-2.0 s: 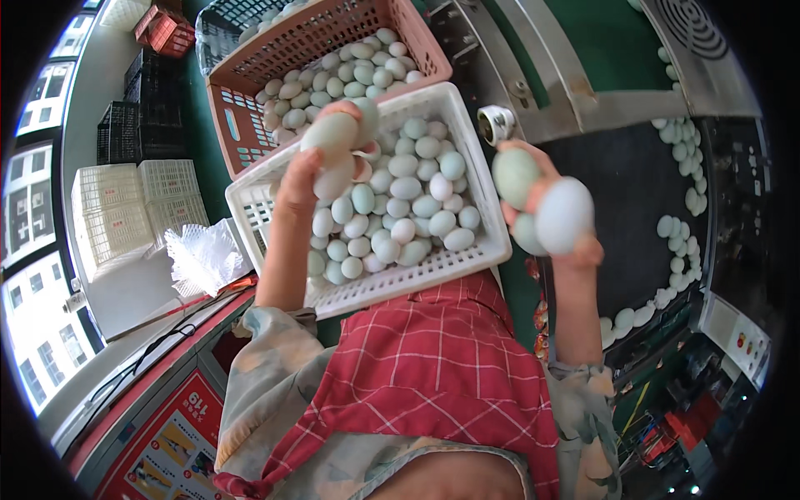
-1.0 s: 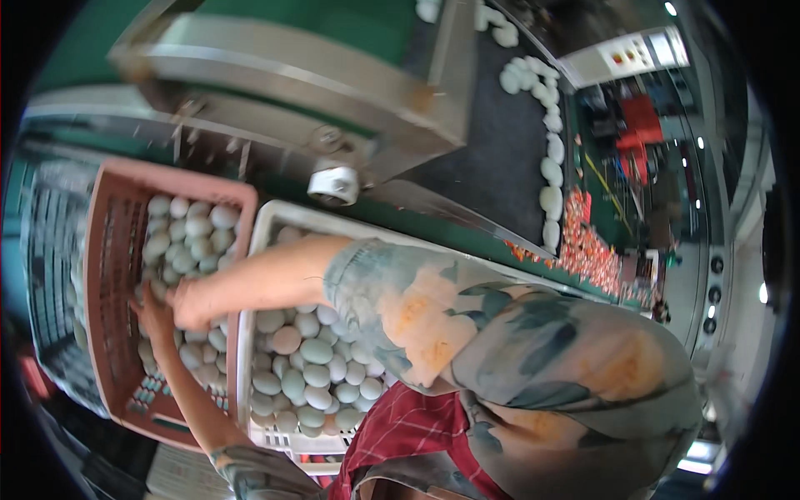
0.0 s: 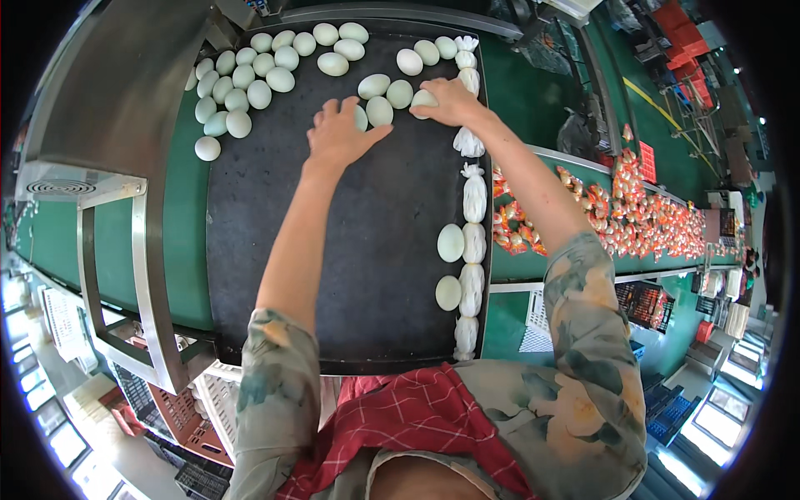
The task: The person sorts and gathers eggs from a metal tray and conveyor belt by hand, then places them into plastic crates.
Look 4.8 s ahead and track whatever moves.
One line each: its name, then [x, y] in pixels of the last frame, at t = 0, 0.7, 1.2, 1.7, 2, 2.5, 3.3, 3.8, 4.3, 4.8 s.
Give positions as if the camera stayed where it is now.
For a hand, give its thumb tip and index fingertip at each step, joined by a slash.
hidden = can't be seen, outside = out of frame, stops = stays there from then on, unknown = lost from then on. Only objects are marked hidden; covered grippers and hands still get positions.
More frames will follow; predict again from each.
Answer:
handful of pale duck eggs: [368, 115] [374, 129] [355, 149] [252, 387] [201, 440] [230, 399] hidden hidden hidden hidden
handful of pale duck eggs: [420, 99] [430, 116] [413, 128] [220, 430] [179, 476] [197, 394] hidden hidden hidden hidden
handful of pale duck eggs: hidden hidden hidden hidden hidden hidden [428, 85] [428, 85] [432, 93] [447, 107]
handful of pale duck eggs: hidden hidden hidden hidden hidden hidden [321, 139] [441, 54] [437, 63] [437, 48]
left hand: [385, 135]/[357, 104] [388, 153]/[382, 120] [376, 163]/[356, 134] [220, 391]/[231, 376] [188, 449]/[192, 428] [239, 405]/[229, 395] [210, 413]/[202, 406] [305, 311]/[306, 298] [444, 102]/[411, 60] [462, 129]/[460, 93]
right hand: [417, 112]/[425, 85] [421, 150]/[408, 116] [400, 156]/[404, 123] [288, 381]/[252, 353] [217, 448]/[199, 426] [223, 383]/[212, 374] [284, 370]/[274, 355] [422, 52]/[445, 35] [410, 67]/[415, 61] [414, 70]/[420, 58]

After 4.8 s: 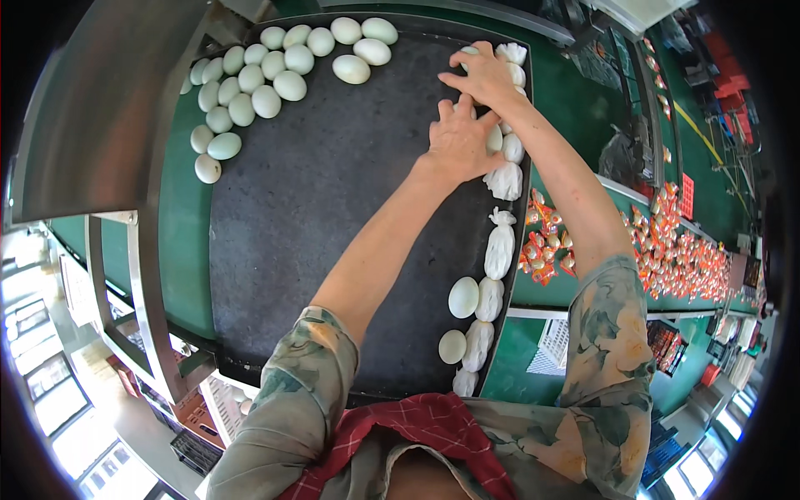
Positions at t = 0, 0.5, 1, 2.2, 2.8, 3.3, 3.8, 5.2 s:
handful of pale duck eggs: [481, 132] [449, 152] [398, 233] [234, 404] hidden hidden hidden hidden
handful of pale duck eggs: [474, 60] [368, 43] [336, 85] [182, 356] hidden hidden hidden hidden
handful of pale duck eggs: hidden hidden hidden hidden hidden [176, 187] [259, 100] [272, 130]
handful of pale duck eggs: hidden hidden hidden hidden hidden [203, 172] [315, 74] [332, 102]
left hand: [496, 159]/[498, 116] [464, 183]/[455, 147] [419, 267]/[408, 229] [244, 407]/[233, 396] [232, 403]/[215, 390] [242, 375]/[231, 370] [288, 112]/[257, 79] [307, 147]/[291, 123]
right hand: [448, 80]/[456, 65] [368, 72]/[370, 40] [365, 97]/[360, 71] [200, 338]/[194, 318] [189, 386]/[183, 373] [284, 361]/[276, 347] [318, 98]/[315, 55] [325, 124]/[319, 96]

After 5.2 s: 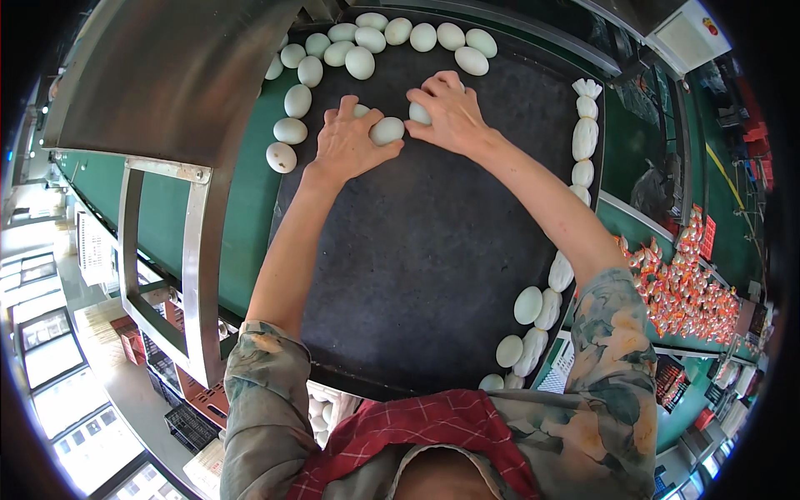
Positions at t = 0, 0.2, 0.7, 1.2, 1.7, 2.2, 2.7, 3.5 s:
handful of pale duck eggs: [372, 126] [374, 142] [381, 185] [332, 358] [246, 448] [210, 454] [210, 380] hidden
handful of pale duck eggs: [430, 110] [442, 120] [432, 149] [447, 324] [336, 474] [205, 412] [213, 339] hidden
left hand: [395, 149]/[379, 122] [403, 162]/[385, 131] [412, 200]/[398, 163] [322, 339]/[326, 301] [217, 440]/[219, 413] [213, 439]/[212, 424] [221, 364]/[216, 361] [220, 400]/[207, 395]
right hand: [413, 130]/[412, 101] [427, 143]/[435, 112] [436, 173]/[432, 136] [450, 310]/[420, 279] [322, 472]/[300, 447] [201, 410]/[206, 396] [221, 344]/[215, 326] [294, 453]/[286, 439]

